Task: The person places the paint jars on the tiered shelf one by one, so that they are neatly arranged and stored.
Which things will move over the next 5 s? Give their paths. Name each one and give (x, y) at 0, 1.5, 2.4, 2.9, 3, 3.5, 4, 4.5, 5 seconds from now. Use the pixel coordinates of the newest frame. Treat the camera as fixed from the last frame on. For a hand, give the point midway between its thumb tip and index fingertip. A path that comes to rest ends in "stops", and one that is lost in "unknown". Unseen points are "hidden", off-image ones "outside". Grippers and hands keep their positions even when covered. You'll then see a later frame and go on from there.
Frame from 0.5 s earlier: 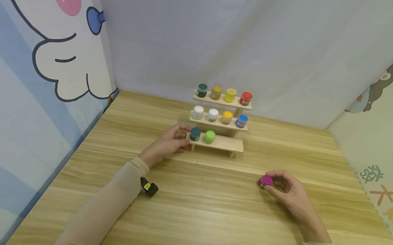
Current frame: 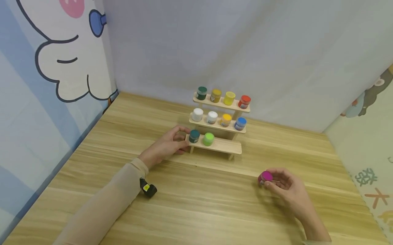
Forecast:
magenta paint jar: (265, 178) (234, 133) (222, 141) stops
right hand: (259, 175) (228, 133) (219, 139) (219, 139) (219, 139) (219, 139) (219, 139) (220, 139) (222, 137)

